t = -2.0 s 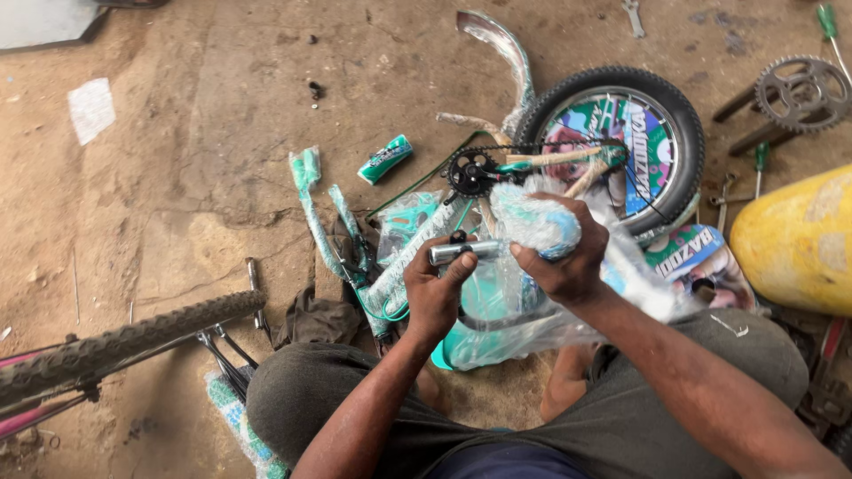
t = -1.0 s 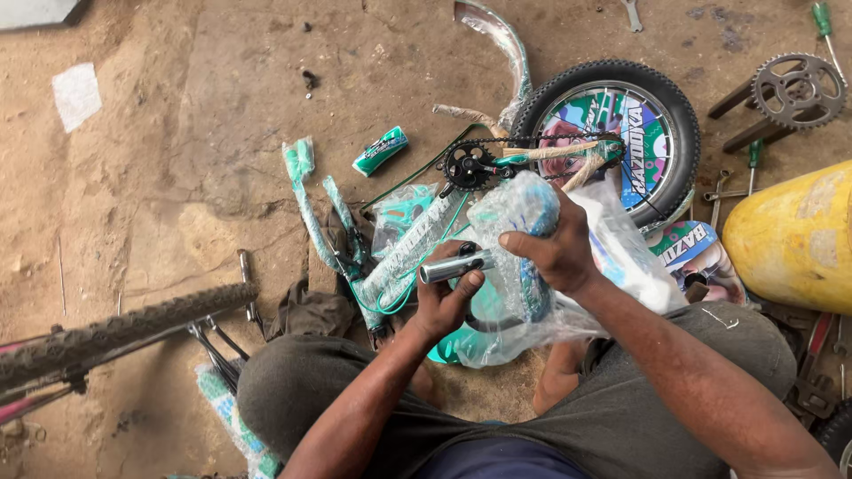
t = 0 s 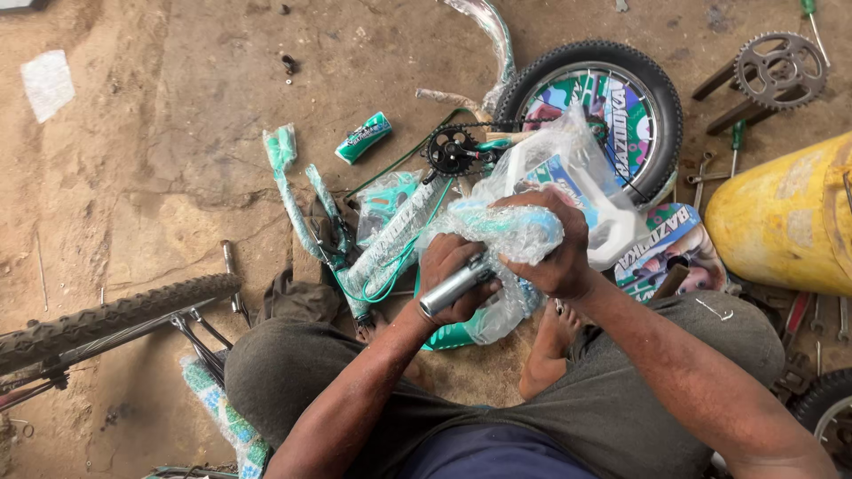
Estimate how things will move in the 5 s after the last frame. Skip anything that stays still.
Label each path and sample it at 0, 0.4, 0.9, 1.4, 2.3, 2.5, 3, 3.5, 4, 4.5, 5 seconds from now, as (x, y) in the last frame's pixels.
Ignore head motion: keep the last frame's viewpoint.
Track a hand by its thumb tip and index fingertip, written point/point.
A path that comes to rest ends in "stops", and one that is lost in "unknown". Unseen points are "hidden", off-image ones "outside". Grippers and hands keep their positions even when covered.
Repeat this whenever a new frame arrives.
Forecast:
plastic-wrapped bicycle saddle with backrest: (513, 229) (504, 214) (485, 211) (456, 182) (409, 197) (403, 214) (412, 204) (411, 185) (402, 148) (406, 160) (371, 153)
green plastic bicycle basket: (450, 330) (450, 330) (450, 330) (450, 330) (450, 330) (450, 330) (450, 330) (450, 330) (458, 287) (430, 264) (430, 232)
left hand: (501, 283)/(484, 246) (481, 273)/(471, 236) (474, 254)/(505, 275) (460, 246)/(455, 232) (417, 219)/(429, 213) (413, 201)/(426, 195) (405, 202)/(416, 194) (407, 193)/(422, 177) (382, 172)/(400, 159) (416, 198)/(406, 177) (375, 181)/(374, 166)
right hand: (505, 253)/(520, 194) (501, 244)/(496, 216) (492, 268)/(492, 220) (515, 223)/(521, 176) (431, 278)/(429, 227) (431, 254)/(437, 223) (417, 263)/(453, 196) (448, 225)/(461, 187) (449, 325)/(436, 315) (466, 253)/(467, 235) (447, 258)/(446, 249)

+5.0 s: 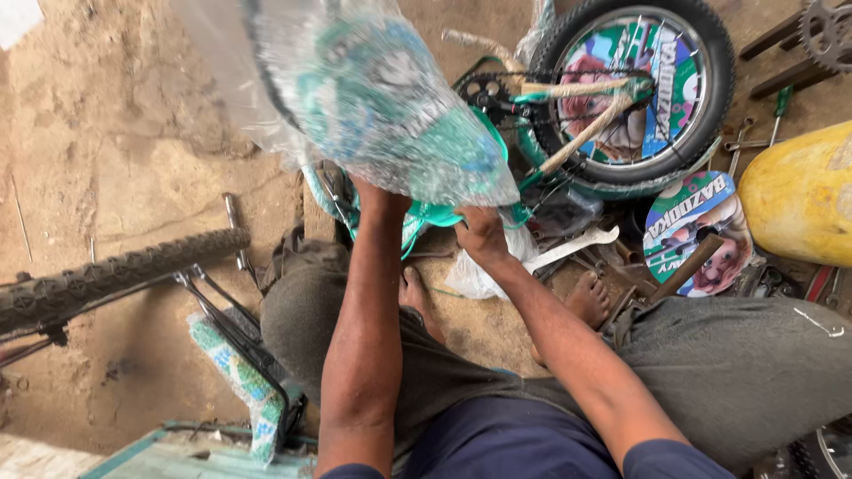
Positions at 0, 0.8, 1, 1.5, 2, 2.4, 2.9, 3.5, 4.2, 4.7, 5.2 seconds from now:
plastic-wrapped bicycle saddle with backrest: (379, 100) (485, 127) (504, 124) (495, 114) (490, 120) (495, 128) (508, 121) (504, 112) (518, 127) (523, 147) (523, 130)
green plastic bicycle basket: (446, 200) (422, 128) stops
small white plastic bag: (482, 266) (505, 263) (500, 266) (488, 274) (477, 268) stops
child's bicycle frame with rear wheel: (519, 101) (519, 101) (519, 101) (519, 101) (519, 101) (632, 18) (570, 41) stops
large flat silver wrench: (572, 247) (572, 247) (572, 247) (572, 247) (572, 247) (572, 247) (572, 247) (539, 232) hidden hidden hidden
left hand: (384, 136)/(382, 117) (495, 178)/(490, 151) (498, 158)/(489, 135) (504, 162)/(503, 139) (504, 170)/(505, 149) (506, 178)/(501, 154) (510, 172)/(506, 149) (487, 141)/(494, 127) (482, 148)/(506, 145) (500, 162)/(516, 154) (500, 149)/(525, 148)
right hand: (456, 223)/(455, 213) (523, 256)/(530, 243) (594, 207)/(596, 202) (489, 289)/(483, 277) (503, 227)/(503, 206) (523, 200)/(530, 181) (513, 224)/(519, 211) (571, 233)/(583, 224) (596, 212)/(601, 194) (550, 223)/(567, 222) (529, 238)/(532, 237)

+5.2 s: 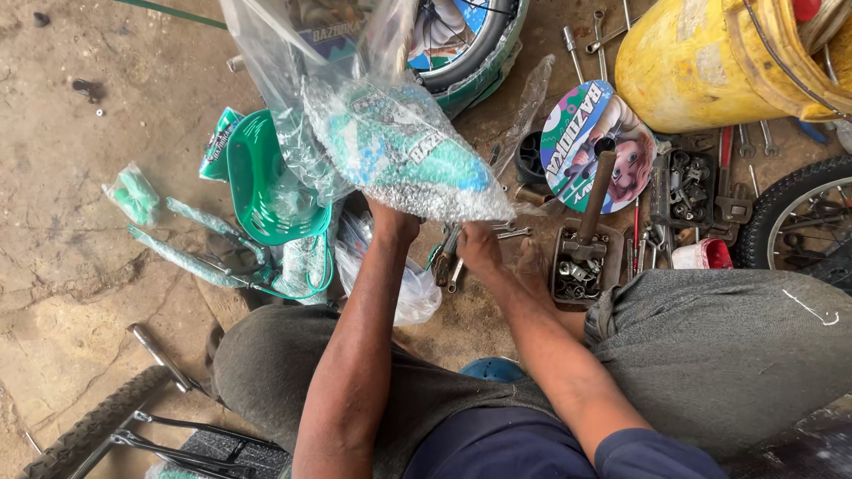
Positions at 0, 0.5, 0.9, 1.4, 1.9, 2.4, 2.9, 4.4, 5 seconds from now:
plastic-wrapped bicycle saddle with backrest: (389, 137) (368, 148) (348, 133) (348, 130) (340, 133) (321, 153) (349, 144) (353, 144) (347, 151)
small silver bolt: hidden hidden hidden (516, 166) (470, 201) (451, 222) hidden hidden hidden
clear plastic wrapper strip: (526, 109) (506, 130) (510, 142) (498, 222) stops
left hand: (376, 166)/(401, 152) (366, 177)/(355, 169) (344, 173)/(346, 165) (347, 178)/(351, 171) (345, 175)/(345, 169) (338, 192)/(337, 200) (345, 199)/(347, 201) (358, 184)/(361, 192) (363, 189)/(357, 164)
right hand: (459, 227)/(461, 224) (493, 219)/(490, 193) (519, 208)/(521, 197) (522, 171)/(520, 146) (477, 190)/(479, 186) (445, 229)/(447, 216) (414, 175)/(407, 178) (411, 185)/(400, 179) (416, 170)/(395, 151)

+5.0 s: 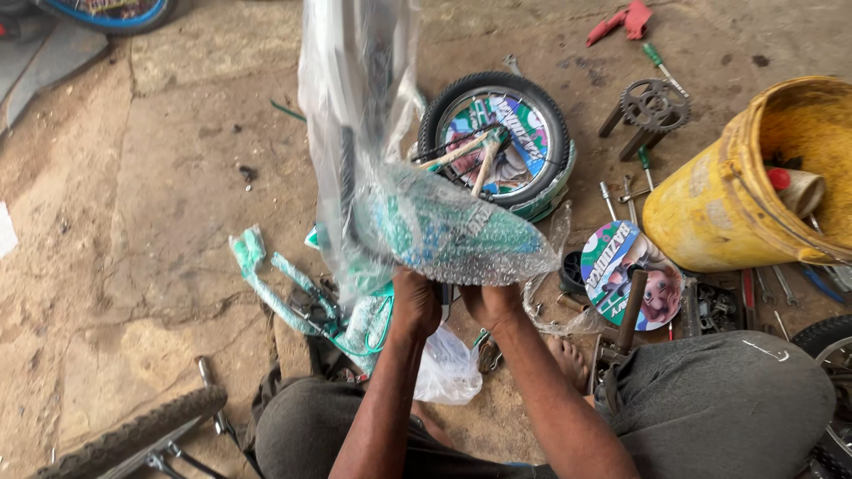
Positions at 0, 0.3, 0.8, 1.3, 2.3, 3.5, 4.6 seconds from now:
plastic-wrapped bicycle saddle with backrest: (437, 229) (430, 225) (419, 233) (432, 220) (428, 206) (431, 217) (432, 224)
left hand: (440, 254)/(440, 239) (440, 263)/(446, 259) (434, 274)/(433, 279) (449, 262)/(447, 267) (443, 247)/(445, 253) (448, 260)/(446, 260) (446, 265)/(451, 274)
right hand: (480, 246)/(465, 236) (462, 258)/(466, 250) (482, 341)/(482, 334) (477, 336)/(477, 340) (461, 247)/(468, 245) (474, 273)/(481, 264) (463, 276)/(463, 269)

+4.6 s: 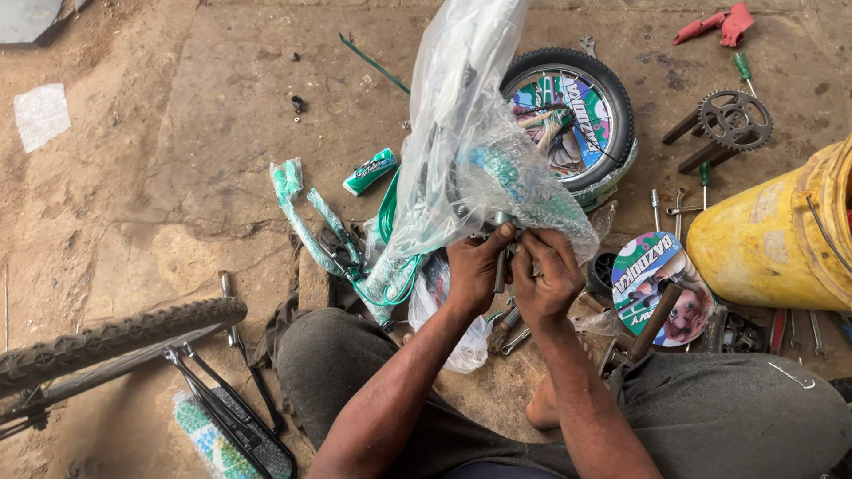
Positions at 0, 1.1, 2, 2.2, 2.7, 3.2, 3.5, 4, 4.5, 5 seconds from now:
plastic-wrapped bicycle saddle with backrest: (503, 180) (493, 169) (530, 186) (535, 181) (575, 182) (552, 179) (488, 176) (474, 195) (447, 165) (404, 159)
slim silver spanner: (516, 341) (516, 341) (516, 341) (516, 341) (516, 341) (516, 341) (516, 343) (536, 318) (599, 261) (516, 252)
left hand: (509, 226)/(509, 236) (495, 213)/(500, 226) (520, 234)/(527, 248) (526, 233)/(532, 245) (570, 242)/(565, 234) (547, 242)/(545, 244) (496, 229)/(500, 248) (472, 241)/(482, 248) (465, 207)/(478, 217) (423, 210)/(426, 216)
right hand: (524, 241)/(526, 233) (531, 257)/(552, 225) (533, 247)/(549, 241) (545, 253)/(554, 235) (574, 254)/(587, 246) (562, 274)/(562, 265) (512, 337)/(523, 359) (527, 302)/(525, 307) (594, 255)/(585, 233) (534, 276)/(521, 243)

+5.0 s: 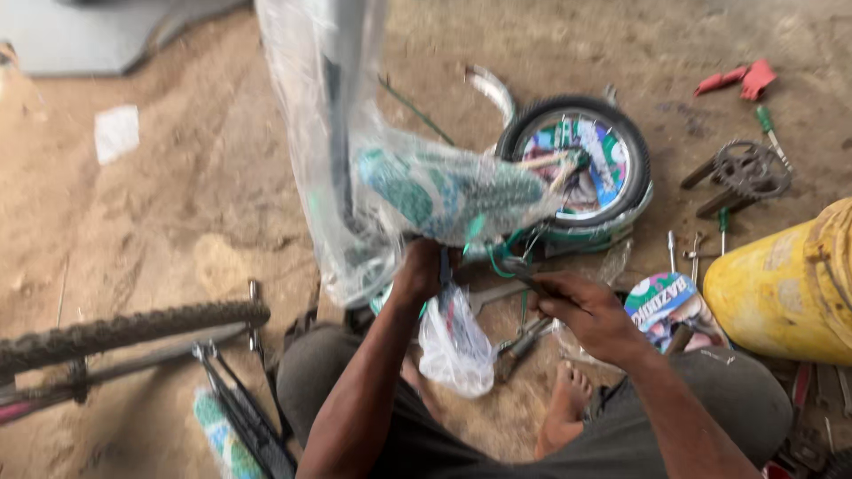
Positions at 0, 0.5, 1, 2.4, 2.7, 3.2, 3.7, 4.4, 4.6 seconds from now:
plastic-wrapped bicycle saddle with backrest: (433, 189) (457, 202) (462, 198) (483, 207) (466, 203) (477, 214) (462, 214) (470, 213) (476, 214)
slim silver spanner: (530, 277) (481, 197) (449, 265) (506, 230) hidden hidden hidden hidden (450, 300)
left hand: (445, 237)/(448, 243) (462, 246)/(465, 255) (466, 245)/(469, 259) (484, 253)/(486, 274) (466, 248)/(469, 265) (474, 251)/(474, 269) (462, 246)/(468, 265) (472, 255)/(470, 277) (463, 253)/(466, 274)
right hand: (546, 304)/(536, 272) (525, 244)/(524, 235) (478, 287)/(466, 295) (531, 266)/(532, 261) (496, 284)/(479, 297) (491, 276)/(490, 279) (526, 262)/(519, 255) (505, 262)/(501, 258) (479, 300)/(471, 310)

